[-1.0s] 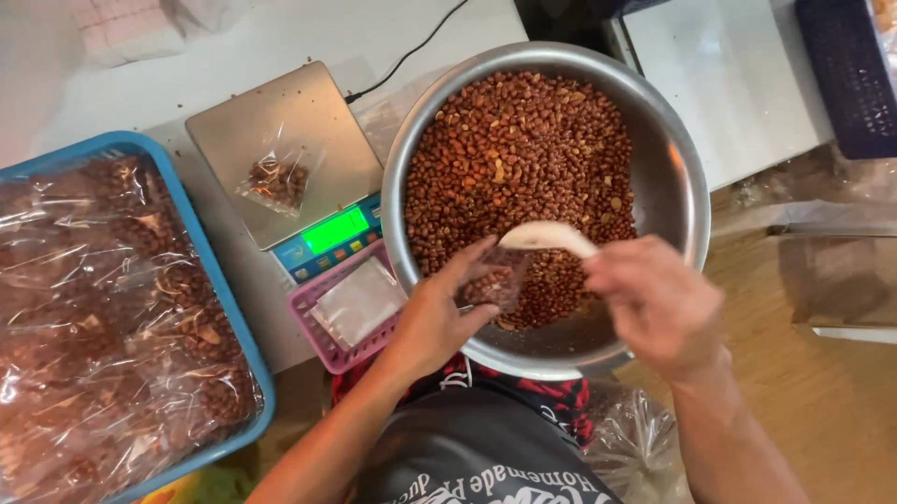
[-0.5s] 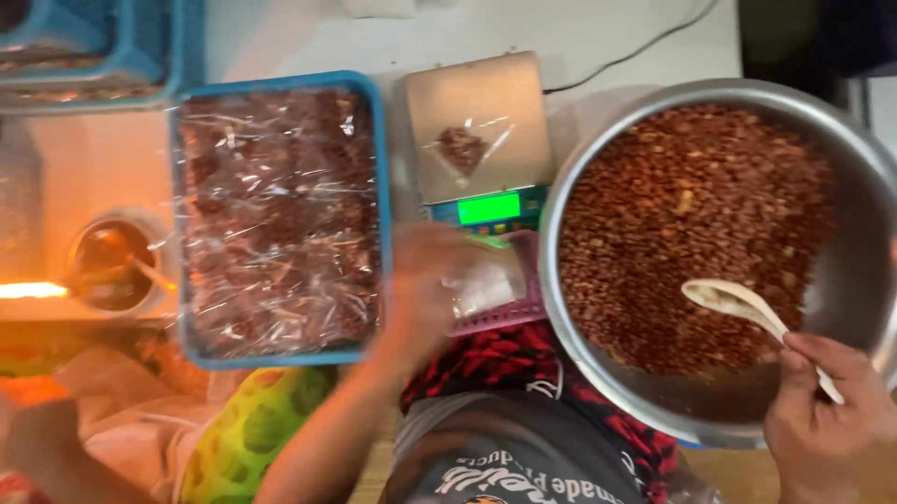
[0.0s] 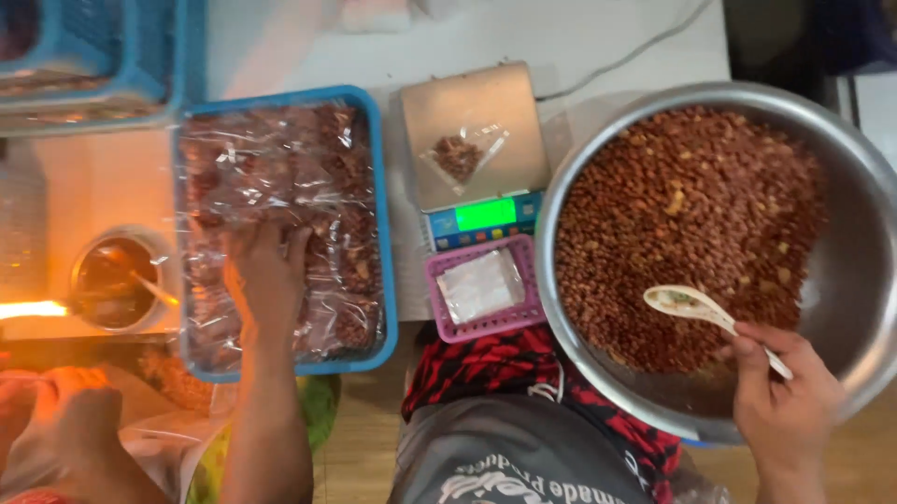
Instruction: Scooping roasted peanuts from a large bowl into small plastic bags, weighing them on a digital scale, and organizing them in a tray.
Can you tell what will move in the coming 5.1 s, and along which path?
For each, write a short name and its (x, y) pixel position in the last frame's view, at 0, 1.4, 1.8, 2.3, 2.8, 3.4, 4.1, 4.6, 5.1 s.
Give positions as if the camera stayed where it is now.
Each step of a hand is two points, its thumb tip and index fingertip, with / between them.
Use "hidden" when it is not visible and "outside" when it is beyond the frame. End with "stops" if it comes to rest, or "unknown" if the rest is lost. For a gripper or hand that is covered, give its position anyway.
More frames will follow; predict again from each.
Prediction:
white soup spoon: (704, 309) (670, 314) (750, 342) (763, 332) (733, 331) (632, 306) (672, 325) (724, 293) (747, 324)
small clear plastic peanut bag: hidden (540, 291) (630, 312) (668, 329) (450, 124) (468, 207) (564, 274) (628, 304) (481, 153)
left hand: (302, 231)/(291, 226) (557, 306)/(563, 303) (624, 302)/(615, 292) (675, 356)/(687, 316) (485, 125)/(467, 147) (485, 242)/(414, 158) (570, 309)/(559, 218) (624, 333)/(649, 254) (510, 170)/(505, 169)
right hand: (748, 334)/(745, 329) (716, 321)/(698, 315) (812, 353)/(788, 349) (791, 400)/(777, 383) (782, 360)/(771, 349) (641, 309)/(648, 316) (693, 329)/(690, 346) (751, 334)/(746, 333) (799, 359)/(790, 354)

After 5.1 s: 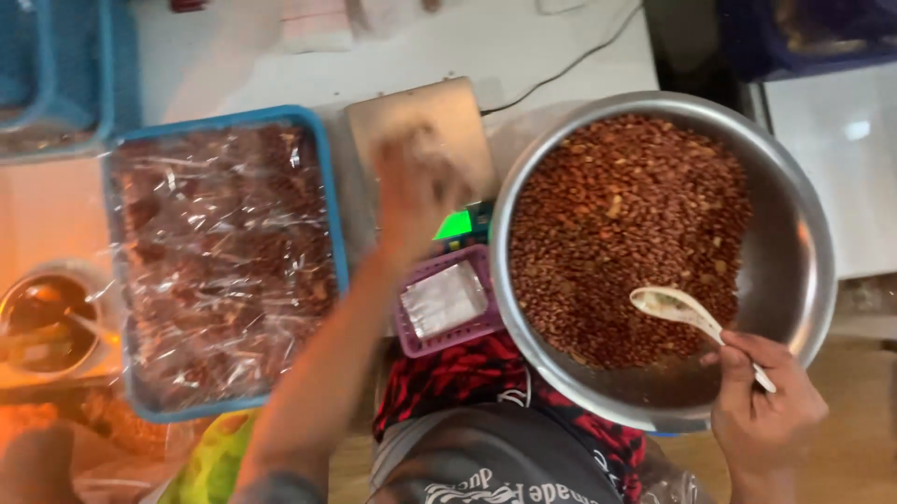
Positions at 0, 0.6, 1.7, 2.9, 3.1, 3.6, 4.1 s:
white soup spoon: (690, 312) (644, 324) (630, 330) (609, 312) (665, 326) (657, 317) (714, 309)
small clear plastic peanut bag: (432, 165) (171, 172) hidden hidden hidden hidden hidden
small clear plastic peanut bag: hidden hidden (457, 294) (530, 309) (563, 312) (618, 313) (540, 267)
left hand: (461, 180)/(456, 180) (207, 185)/(214, 175) (456, 301)/(447, 305) (515, 295)/(516, 297) (557, 297)/(546, 292) (616, 349)/(624, 302) (534, 251)/(544, 262)
right hand: (736, 341)/(729, 337) (685, 338)/(679, 334) (648, 329)/(652, 328) (653, 320)/(638, 314) (717, 339)/(697, 333) (685, 360)/(670, 352) (759, 352)/(751, 341)

